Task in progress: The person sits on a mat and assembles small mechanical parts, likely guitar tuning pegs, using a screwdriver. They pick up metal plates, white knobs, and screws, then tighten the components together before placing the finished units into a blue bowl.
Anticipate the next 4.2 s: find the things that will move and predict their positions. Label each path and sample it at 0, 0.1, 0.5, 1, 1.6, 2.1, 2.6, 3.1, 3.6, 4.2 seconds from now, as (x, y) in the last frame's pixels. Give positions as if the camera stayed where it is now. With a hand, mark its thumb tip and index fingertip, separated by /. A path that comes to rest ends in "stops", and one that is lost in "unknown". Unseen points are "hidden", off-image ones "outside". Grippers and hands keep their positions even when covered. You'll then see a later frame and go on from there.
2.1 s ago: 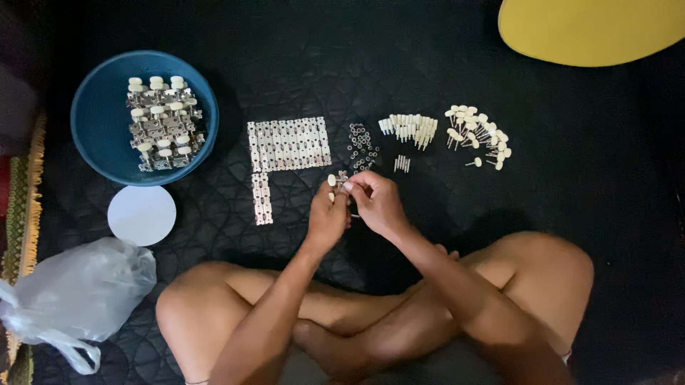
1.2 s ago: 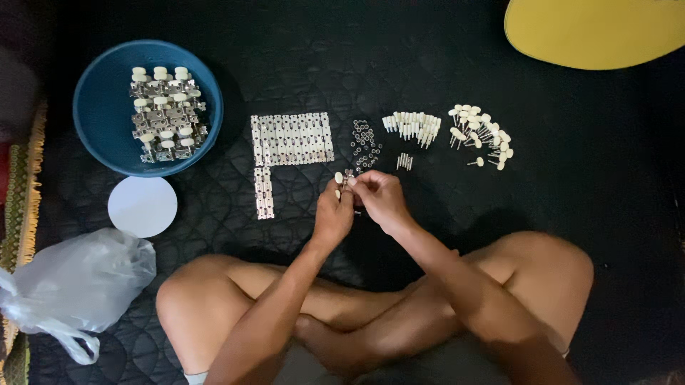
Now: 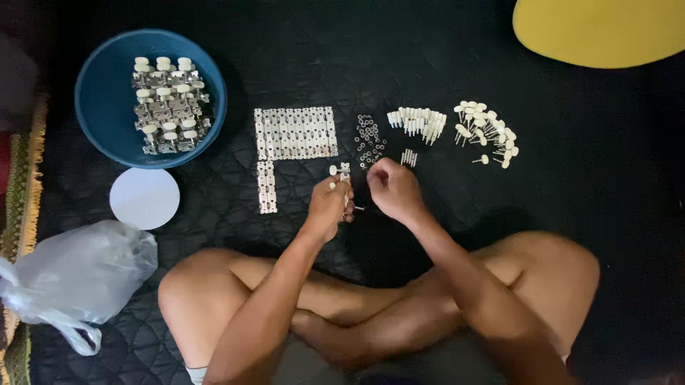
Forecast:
three-knob guitar tuner assembly: (342, 186) (338, 184) (328, 181) (339, 187) (341, 189) (342, 189) (341, 186) (340, 184) (337, 183) (335, 181)
black-handled screwdriver: (372, 212) (372, 210) (380, 193) (388, 173) (385, 178) (386, 180) (383, 183) (379, 190) stops
left hand: (347, 184)/(354, 187) (342, 181)/(348, 184) (334, 180)/(338, 184) (340, 190)/(344, 191) (342, 195)/(347, 194) (343, 195)/(349, 196) (343, 188)/(341, 185) (341, 186)/(338, 177) (339, 185)/(334, 175) (336, 182)/(329, 170)
right hand: (369, 176)/(368, 176) (367, 198)/(369, 187) (380, 201)/(372, 190) (393, 177)/(376, 170) (385, 180)/(375, 181) (383, 182)/(375, 183) (379, 185)/(372, 185) (377, 192)/(370, 189) (375, 198)/(375, 191) (375, 194)/(376, 185)

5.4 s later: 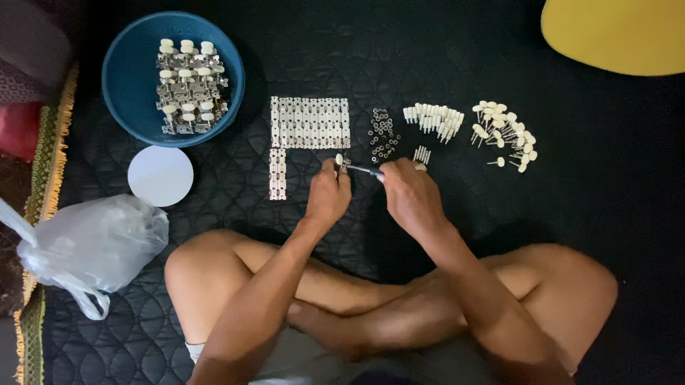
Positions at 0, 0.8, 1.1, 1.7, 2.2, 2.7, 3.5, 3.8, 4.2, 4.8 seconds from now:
three-knob guitar tuner assembly: (341, 168) (343, 166) (342, 165) (341, 166) (341, 164) (342, 164) (307, 147) (324, 171) (353, 190) (350, 197)
black-handled screwdriver: (376, 173) (377, 173) (376, 171) (376, 174) (374, 175) (372, 177) (376, 178) (368, 201) stops
left hand: (344, 172)/(340, 166) (343, 171)/(339, 164) (343, 171)/(338, 162) (343, 171)/(338, 163) (342, 171)/(338, 163) (343, 171)/(337, 161) (316, 152)/(314, 148) (326, 164)/(335, 154) (355, 187)/(359, 188) (351, 186)/(353, 190)
right hand: (385, 180)/(383, 176) (378, 176)/(383, 169) (381, 174)/(384, 170) (382, 181)/(386, 178) (378, 182)/(382, 173) (377, 183)/(378, 175) (381, 187)/(375, 178) (369, 198)/(367, 191) (369, 180)/(364, 164) (365, 189)/(363, 192)

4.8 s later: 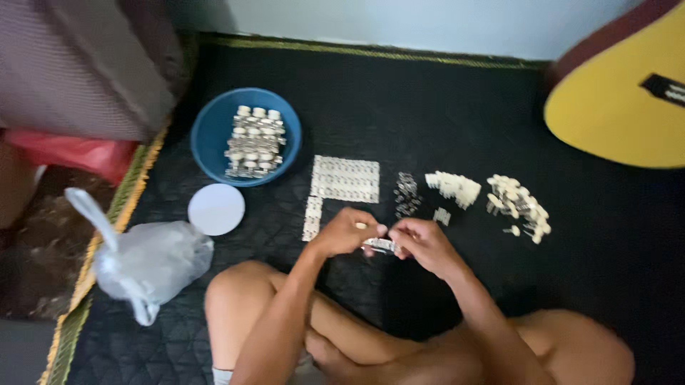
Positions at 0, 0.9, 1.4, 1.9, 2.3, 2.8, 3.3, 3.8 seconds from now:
three-knob guitar tuner assembly: (379, 242) (247, 150) (258, 150) (257, 153) (257, 146) stops
metal tuner mounting plate: (316, 218) (316, 218) (316, 218) (316, 218) (316, 218) (316, 218) (324, 223) (343, 223)
left hand: (381, 231)/(382, 236) (362, 214)/(358, 216) (357, 210)/(359, 213) (352, 208)/(355, 215) (347, 208)/(349, 210) (289, 171)/(299, 178) (279, 174)/(289, 181) (333, 201)/(337, 200)
right hand: (393, 236)/(390, 239) (266, 147)/(262, 147) (269, 146)/(272, 142) (269, 156)/(275, 143) (264, 138)/(272, 129) (339, 229)/(342, 213) (325, 231)/(330, 207) (334, 234)/(344, 222)

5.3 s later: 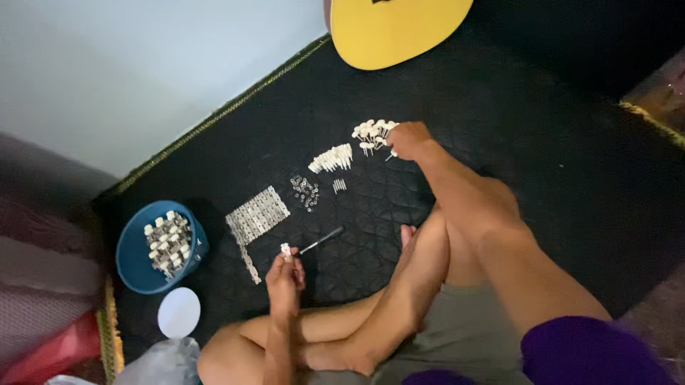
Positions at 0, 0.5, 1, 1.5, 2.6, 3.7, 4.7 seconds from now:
metal tuner mounting plate: (289, 261) (306, 254) (317, 247) (316, 244) (318, 252) (314, 246) (318, 238)
tuning peg with white knob: (392, 155) (390, 161) (316, 232) (311, 235) (315, 246) (317, 242) (318, 231)
small metal post: hidden hidden hidden hidden hidden (337, 183) (350, 186)
left hand: (292, 257)/(299, 250) (305, 253)/(310, 238) (312, 247)/(322, 242) (310, 243)/(322, 241) (310, 245)/(324, 257) (308, 242)/(322, 254) (315, 238)/(323, 233)
right hand: (401, 147)/(395, 152) (392, 159)/(393, 152) (323, 234)/(314, 230) (316, 235)/(309, 231) (320, 247)/(318, 245) (320, 236)/(325, 248) (353, 189)/(352, 182)

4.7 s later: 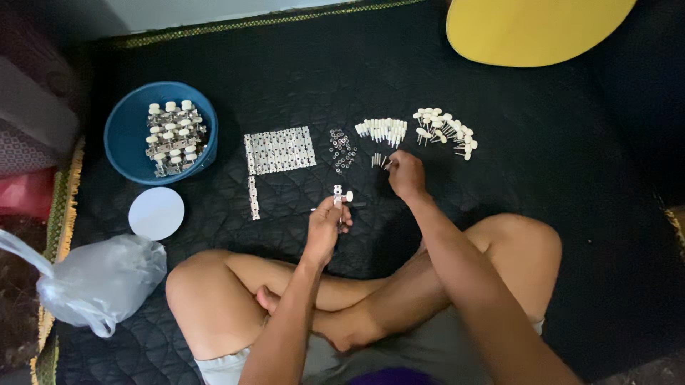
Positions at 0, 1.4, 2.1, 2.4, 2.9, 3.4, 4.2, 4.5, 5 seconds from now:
small metal post: (389, 164) (345, 194) (341, 196) (337, 194) hidden hidden hidden hidden hidden
small metal gear ring: hidden hidden hidden hidden (344, 176) (344, 173) (336, 187) stops
left hand: (338, 203)/(348, 201) (339, 205)/(343, 201) (338, 210)/(346, 205) (337, 206)/(345, 202) (337, 208)/(343, 202) (334, 205)/(340, 199) (332, 201)/(336, 192) stops
right hand: (387, 166)/(389, 160) (344, 200)/(339, 193) (344, 206)/(337, 201) (342, 204)/(335, 198) (346, 176)/(342, 168) (345, 173)/(343, 169) (339, 188)/(335, 189) stops

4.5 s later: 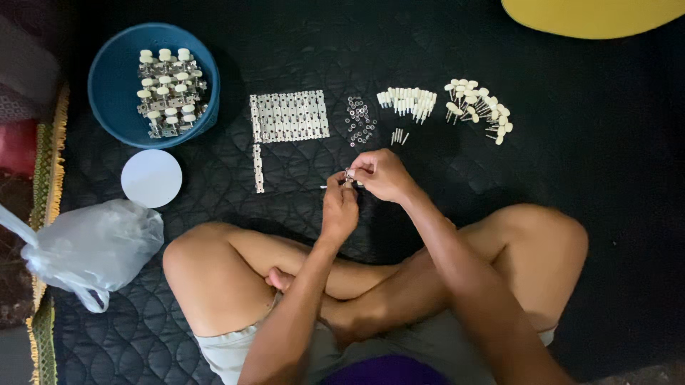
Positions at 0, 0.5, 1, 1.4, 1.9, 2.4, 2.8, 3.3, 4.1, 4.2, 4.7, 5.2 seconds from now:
black-handled screwdriver: (324, 187) (324, 187) (324, 187) (324, 187) (365, 166) (365, 169) (363, 171) (363, 171) (359, 179) stops
metal tuner mounting plate: (348, 183) (347, 182) (348, 183) (346, 181) (329, 177) (328, 177) (329, 177) (331, 177) (324, 177) stops
tuning peg with white knob: (358, 183) (357, 183) (358, 184) (356, 180) (339, 174) (338, 174) (340, 175) (341, 175) (333, 175) stops
small metal gear ring: (350, 172) (349, 172) (349, 172) (346, 173) (328, 167) (329, 168) (330, 170) (332, 170) hidden hidden hidden hidden
left hand: (345, 186)/(347, 175) (344, 187)/(347, 176) (344, 187)/(349, 178) (343, 187)/(350, 179) (326, 184)/(330, 173) (326, 181)/(328, 173) (328, 183)/(329, 173) (328, 182)/(330, 174) (326, 182)/(317, 169) (325, 183)/(315, 169) stops
right hand: (353, 174)/(349, 175) (353, 176)/(350, 175) (354, 175)/(348, 171) (362, 163)/(356, 159) (368, 176)/(363, 164) (374, 171)/(363, 166) (371, 174)/(361, 170) (369, 174)/(361, 171) (366, 179)/(362, 177) (366, 182)/(362, 174) (369, 181)/(364, 171) (366, 179)/(366, 167)

